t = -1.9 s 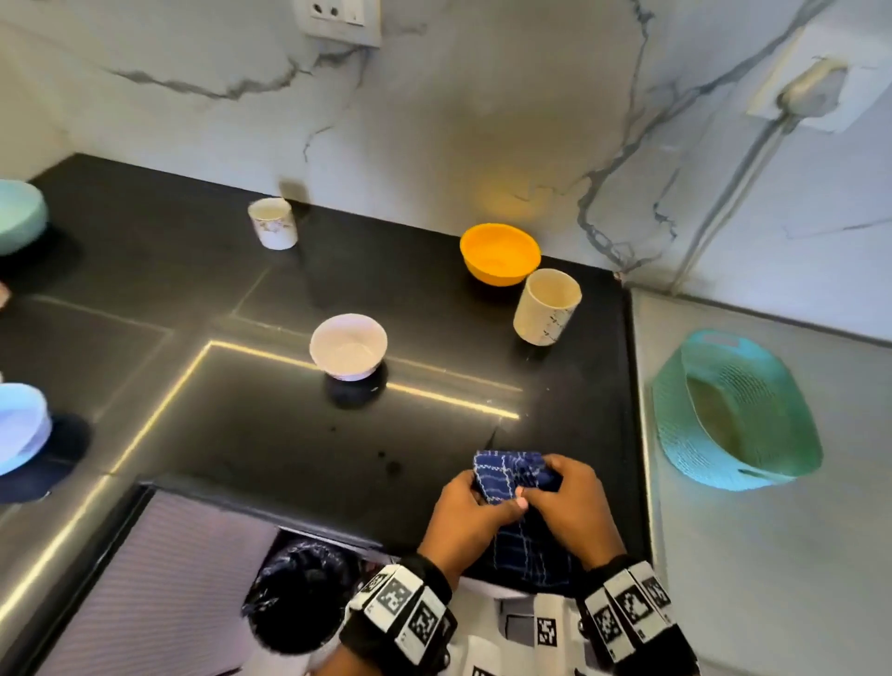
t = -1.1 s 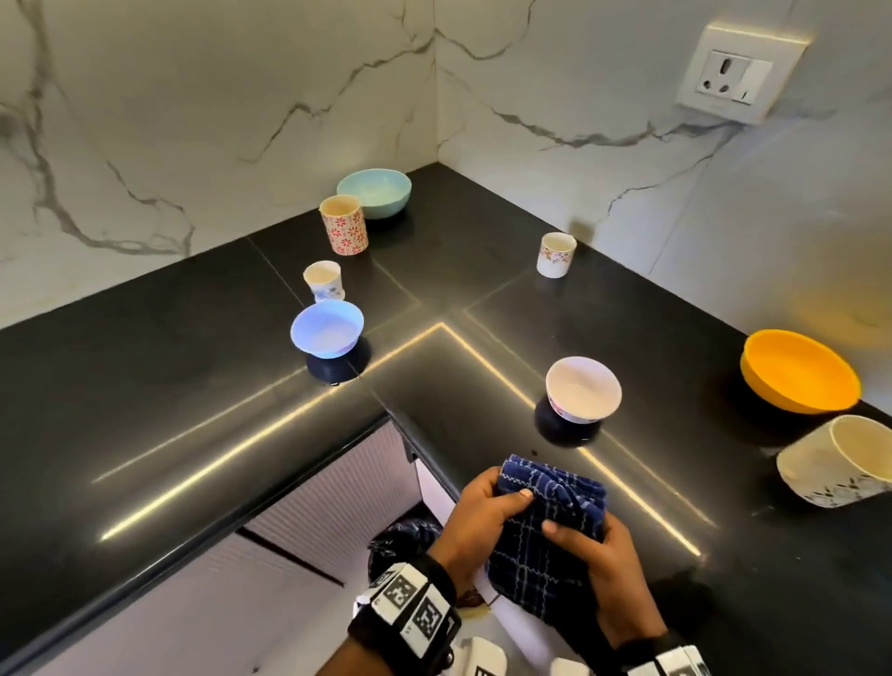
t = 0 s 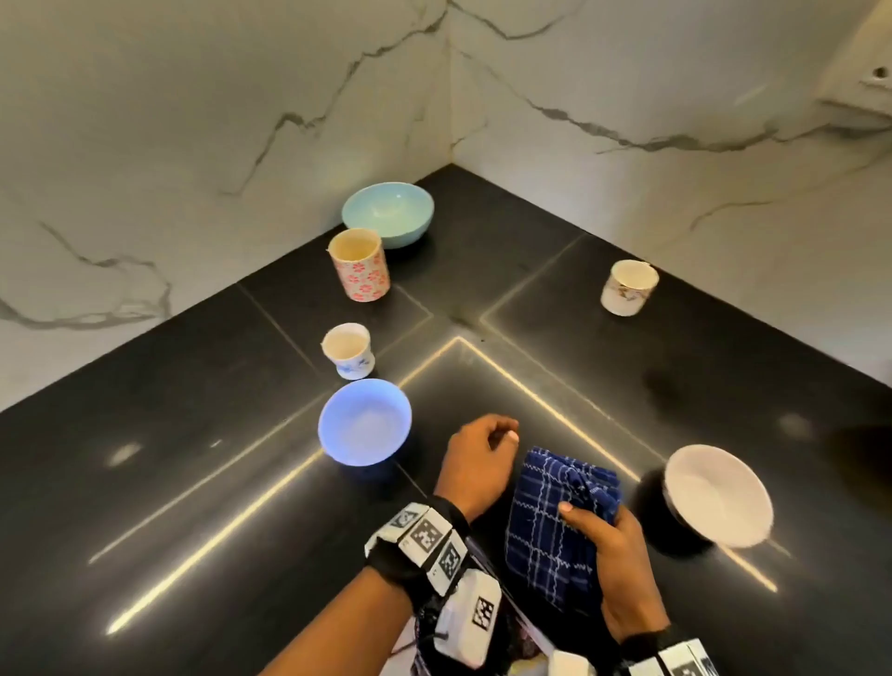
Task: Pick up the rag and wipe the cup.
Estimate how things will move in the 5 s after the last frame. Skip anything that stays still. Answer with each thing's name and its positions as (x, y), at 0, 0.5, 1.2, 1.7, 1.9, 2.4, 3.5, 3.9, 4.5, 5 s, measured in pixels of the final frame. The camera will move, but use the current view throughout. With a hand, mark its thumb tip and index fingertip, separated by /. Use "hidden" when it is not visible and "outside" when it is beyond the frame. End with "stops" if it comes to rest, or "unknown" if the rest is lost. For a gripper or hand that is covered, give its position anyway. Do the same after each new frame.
blue checked rag: (560, 527) (483, 479) (609, 544) outside outside outside outside outside outside outside
small white cup with blue flowers: (350, 351) (349, 342) (445, 338) (829, 578) outside outside outside outside outside outside
left hand: (514, 437)/(522, 429) (365, 357)/(320, 326) (431, 335)/(457, 321) outside/(887, 552) outside outside outside outside outside outside
right hand: (562, 509)/(562, 485) (477, 457)/(482, 433) (583, 561)/(618, 495) outside outside outside outside unknown

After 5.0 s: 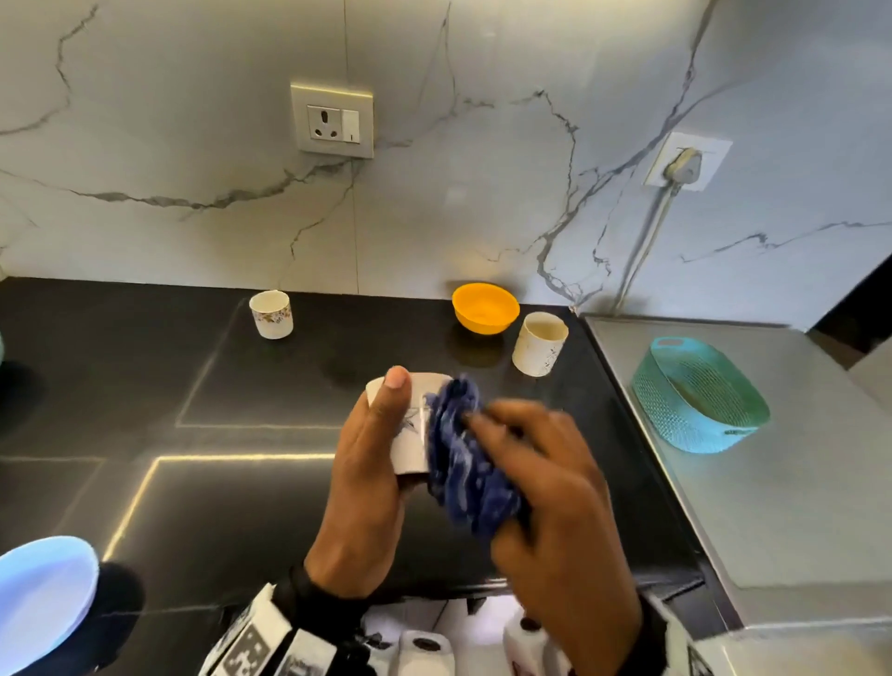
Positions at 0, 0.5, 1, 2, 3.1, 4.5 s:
blue checked rag: (466, 460) (437, 444) (459, 431) (401, 467) (414, 514) (410, 503)
small white cup with blue flowers: (410, 421) (390, 415) (400, 427) (357, 430) (364, 449) (368, 416)
left hand: (398, 381)/(432, 387) (361, 373)/(432, 385) (345, 372)/(394, 366) (323, 374)/(411, 397) (365, 436)/(425, 408) (359, 385)/(453, 412)
right hand: (482, 479)/(461, 413) (440, 475)/(439, 400) (466, 456)/(457, 375) (418, 493)/(399, 412) (427, 531)/(409, 447) (405, 519)/(404, 442)

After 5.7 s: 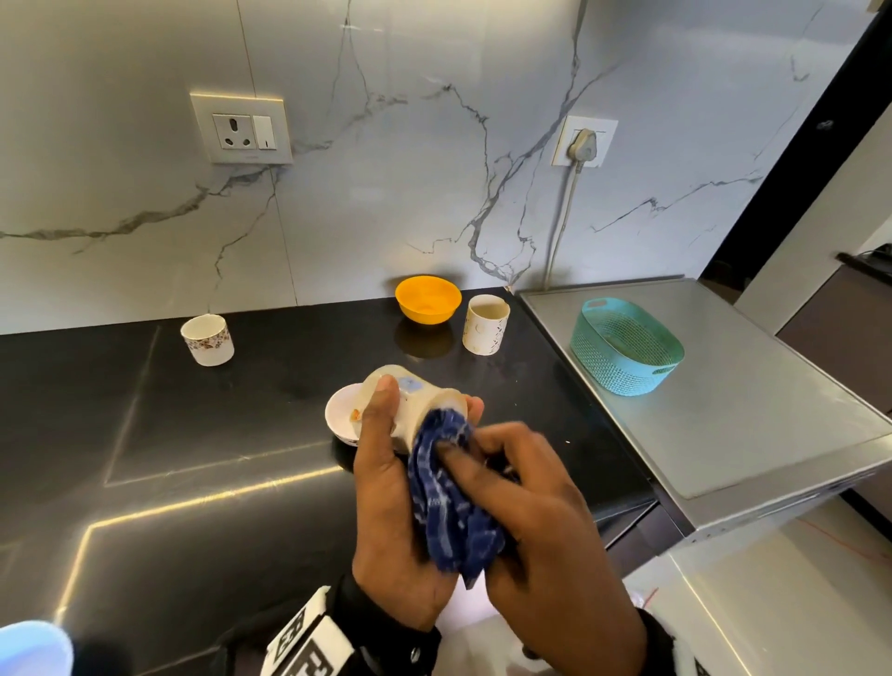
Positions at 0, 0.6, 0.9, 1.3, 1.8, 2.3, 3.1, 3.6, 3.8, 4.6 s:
blue checked rag: (449, 499) (534, 475) (519, 465) (486, 520) (493, 490) (521, 508) (506, 547) (513, 521) (508, 525) (473, 524)
small white cup with blue flowers: (407, 407) (417, 426) (453, 467) (437, 500) (456, 478) (452, 468) (479, 488) (487, 430) (494, 434) (480, 433)
left hand: (393, 388)/(469, 390) (482, 458)/(414, 393) (496, 510)/(459, 425) (500, 518)/(501, 458) (525, 531)/(494, 443) (492, 523)/(473, 431) (485, 520)/(511, 446) (503, 461)/(492, 391) (481, 469)/(477, 394) (507, 419)/(480, 390)
right hand: (450, 502)/(437, 443) (532, 482)/(510, 443) (520, 476)/(485, 422) (494, 533)/(464, 468) (501, 499)/(487, 425) (529, 526)/(493, 470) (505, 545)/(455, 498) (505, 543)/(480, 448) (517, 542)/(487, 458) (471, 541)/(445, 507)

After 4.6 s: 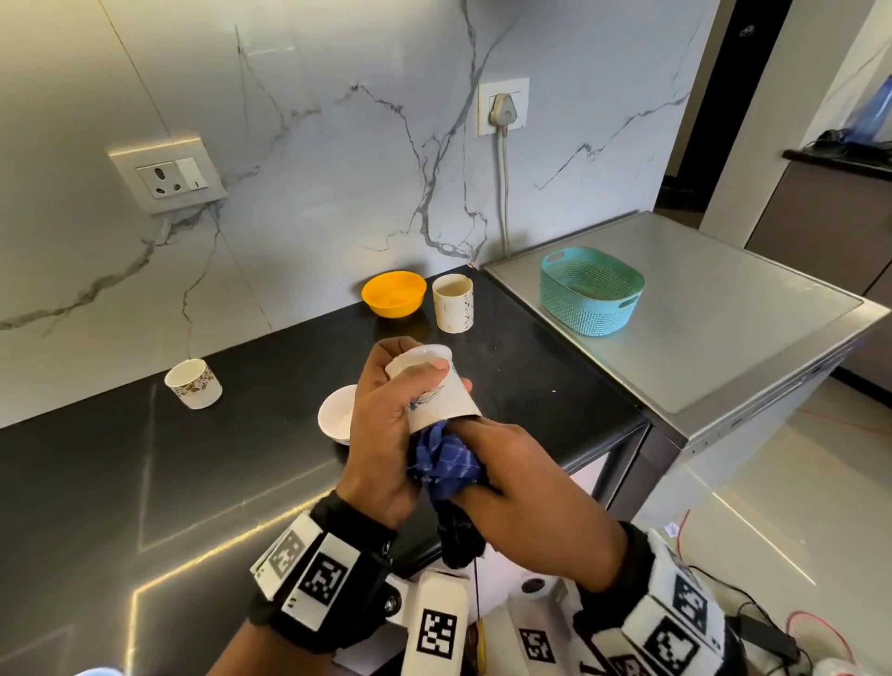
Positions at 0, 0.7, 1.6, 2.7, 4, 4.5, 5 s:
blue checked rag: (446, 470) (478, 487) (467, 470) (469, 467) (483, 436) (493, 429) (494, 443)
small white cup with blue flowers: (433, 389) (462, 380) (459, 403) (453, 396) (452, 417) (457, 424) (460, 409)
left hand: (452, 369)/(427, 352) (461, 362)/(453, 329) (444, 369)/(457, 367) (465, 367)/(468, 388) (452, 382)/(472, 402) (453, 388)/(486, 405) (460, 388)/(483, 391)
right hand: (448, 485)/(418, 461) (482, 480)/(462, 487) (473, 460)/(451, 432) (484, 469)/(455, 459) (486, 458)/(493, 414) (474, 450)/(481, 415) (501, 444)/(499, 415)

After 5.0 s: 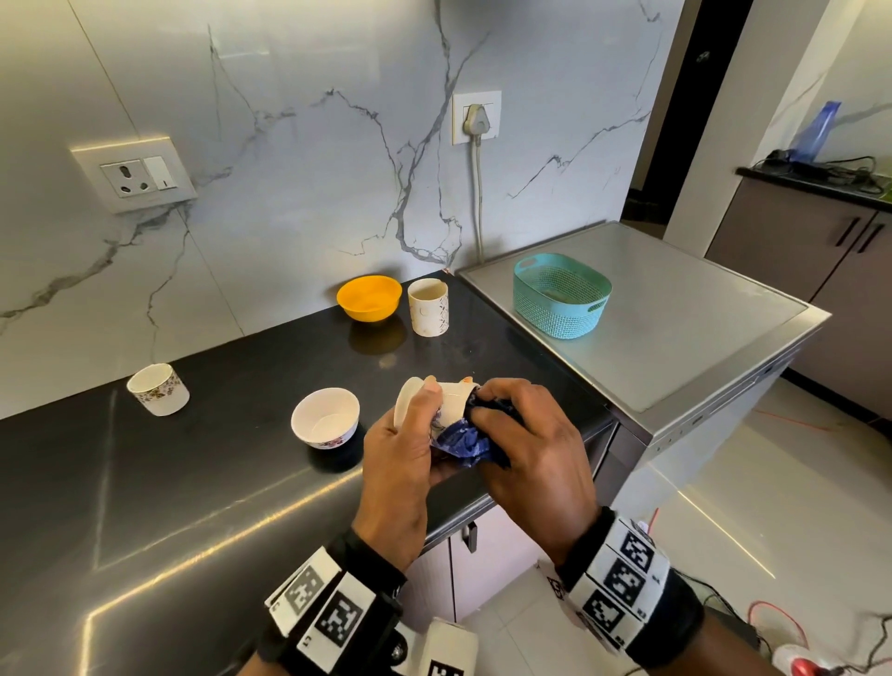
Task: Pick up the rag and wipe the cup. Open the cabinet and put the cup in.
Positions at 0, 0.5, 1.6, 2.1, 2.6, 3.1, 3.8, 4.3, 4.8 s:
blue checked rag: (467, 436) (464, 415) (496, 396) (471, 421) (473, 452) (423, 442) (435, 446) stops
small white cup with blue flowers: (435, 406) (424, 404) (423, 400) (421, 412) (326, 408) (325, 447) (350, 374) (376, 118) outside
left hand: (434, 384)/(457, 388) (416, 379)/(443, 378) (425, 388)/(415, 351) (415, 396)/(436, 381) (306, 398)/(323, 382) (299, 443)/(319, 426) (368, 371)/(328, 352) (409, 196)/(349, 134) outside
right hand: (475, 439)/(473, 410) (453, 434)/(451, 399) (466, 402)/(519, 371) (459, 420)/(479, 415) (459, 401)/(467, 386) (425, 427)/(429, 428) (354, 329)/(351, 321) (391, 138)/(372, 66) outside

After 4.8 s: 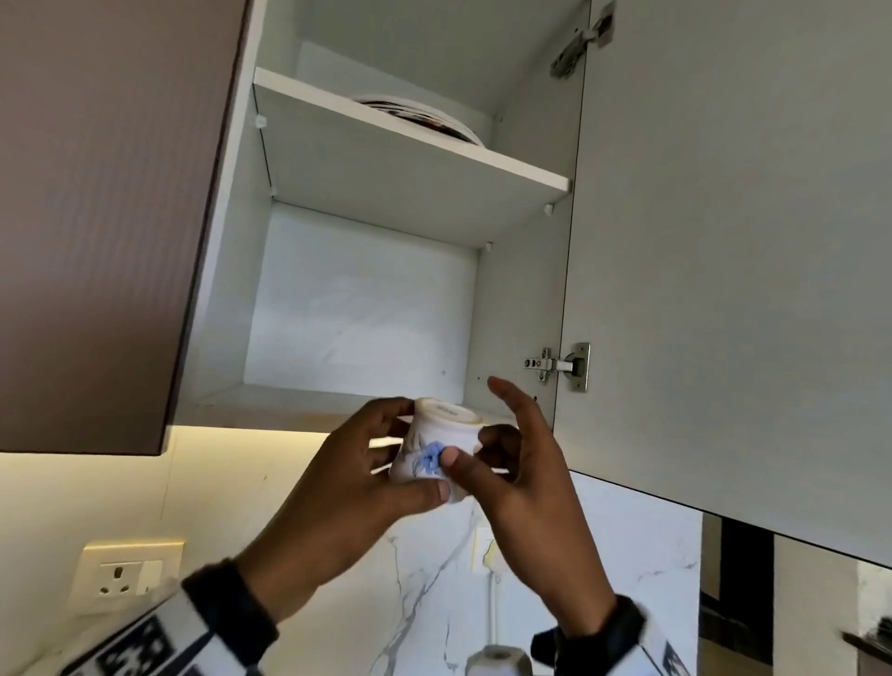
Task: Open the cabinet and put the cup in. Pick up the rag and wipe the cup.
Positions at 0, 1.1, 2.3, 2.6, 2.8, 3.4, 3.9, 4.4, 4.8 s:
small white cup with blue flowers: (438, 449) (500, 391) hidden hidden hidden hidden hidden hidden hidden
left hand: (459, 504)/(432, 411) (503, 409)/(483, 389) outside outside outside outside outside outside outside
right hand: (442, 456)/(483, 378) (502, 385)/(515, 332) outside outside outside outside outside outside outside

